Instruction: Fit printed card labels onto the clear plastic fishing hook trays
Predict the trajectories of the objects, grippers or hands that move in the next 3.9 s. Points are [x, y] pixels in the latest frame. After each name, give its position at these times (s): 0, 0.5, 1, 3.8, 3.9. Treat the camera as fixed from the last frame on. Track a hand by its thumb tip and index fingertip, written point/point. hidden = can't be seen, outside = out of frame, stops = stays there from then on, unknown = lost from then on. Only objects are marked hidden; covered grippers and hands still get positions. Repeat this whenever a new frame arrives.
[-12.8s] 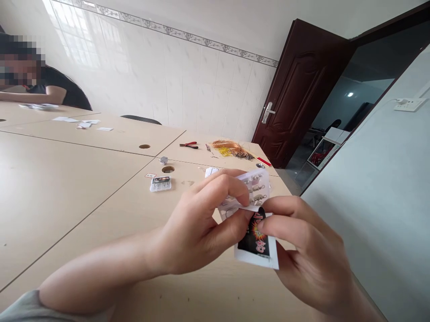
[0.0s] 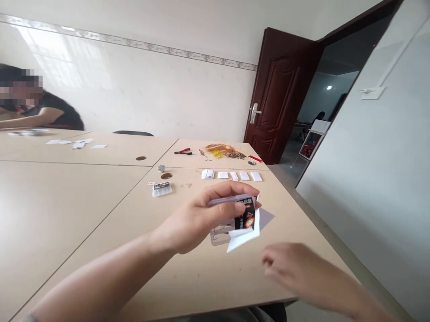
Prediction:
clear plastic fishing hook tray: [230, 221] [229, 195] stops
black printed sticker label: [245, 216] [243, 194] [248, 200] [252, 206] [252, 207]
white label backing paper: [251, 231] [249, 208] [256, 215] [260, 222] [259, 222]
left hand: [252, 199]/[258, 194] [228, 161]/[250, 179] [237, 169]/[254, 186] [246, 192]/[252, 188] [247, 191]/[252, 188]
right hand: [261, 269]/[262, 273] [258, 194]/[246, 196] [264, 205]/[247, 204] [257, 211]/[250, 209] [257, 211]/[250, 209]

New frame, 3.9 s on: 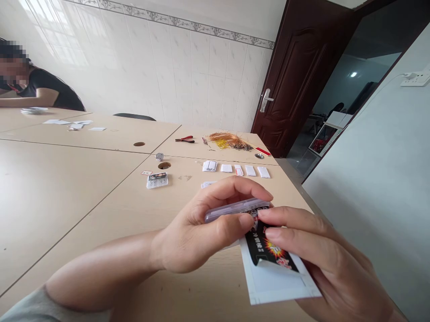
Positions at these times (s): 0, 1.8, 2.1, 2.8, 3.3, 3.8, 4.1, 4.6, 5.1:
clear plastic fishing hook tray: [233, 217] [227, 232] [226, 232] [226, 223] [233, 207] [240, 213] [241, 213] [239, 217] [237, 216]
black printed sticker label: [267, 241] [255, 237] [254, 236] [253, 233] [262, 213] [255, 227] stops
white label backing paper: [278, 267] hidden hidden hidden [276, 228] [270, 234] [272, 235] stops
left hand: [261, 216]/[269, 207] [251, 197]/[264, 196] [240, 177]/[265, 197] [261, 208]/[264, 194] [250, 201]/[258, 180] [263, 228]/[283, 192] [263, 220]/[288, 197] [264, 222]/[291, 197] [264, 216]/[287, 204]

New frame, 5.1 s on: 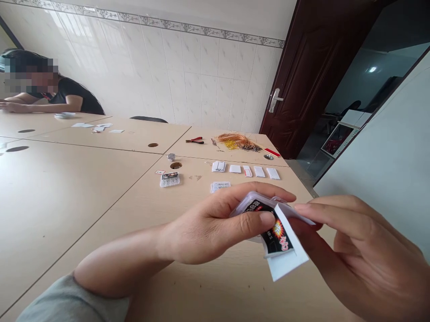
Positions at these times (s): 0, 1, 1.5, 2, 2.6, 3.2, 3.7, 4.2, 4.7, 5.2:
black printed sticker label: [271, 227] [268, 228] [256, 210] [259, 219] [258, 213] [259, 215] [253, 208] [252, 206] [252, 205] [252, 198]
white label backing paper: [290, 233] [285, 235] [279, 218] [284, 227] [284, 222] [290, 223] [291, 219] [298, 221] [319, 238] [346, 261]
left hand: [279, 214]/[303, 203] [284, 228]/[311, 213] [277, 211]/[292, 208] [282, 222]/[293, 214] [280, 213]/[286, 212] [287, 228]/[286, 214] [283, 216]/[278, 207] [284, 212]/[279, 206] [277, 204]/[273, 201] [272, 192]/[268, 187]
right hand: [293, 224]/[292, 208] [303, 222]/[295, 219] [296, 227]/[284, 221] [295, 231]/[285, 222] [293, 227]/[281, 222] [295, 231]/[275, 216] [302, 226]/[286, 222] [306, 225]/[292, 223] unknown

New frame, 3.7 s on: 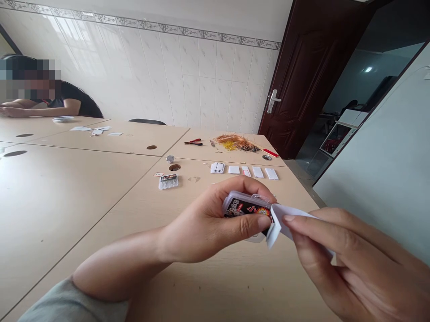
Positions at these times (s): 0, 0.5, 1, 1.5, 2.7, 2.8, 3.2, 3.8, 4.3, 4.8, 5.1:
black printed sticker label: [249, 210] [247, 208] [247, 207] [247, 200] [250, 200] [251, 201] [251, 202] [252, 197] [252, 199] [253, 204] [254, 204]
white label backing paper: [286, 220] [293, 223] [313, 239] [339, 261] [295, 264] [297, 261] [298, 259] [296, 263] [295, 262] [298, 266] [299, 266]
left hand: [277, 218]/[272, 209] [278, 214]/[274, 208] [271, 206]/[267, 203] [266, 194]/[263, 190] [260, 178]/[262, 187] [258, 178]/[262, 188] [259, 178]/[265, 189] [258, 174]/[262, 185] [260, 174]/[265, 187] [255, 166]/[268, 193] [252, 156]/[270, 193]

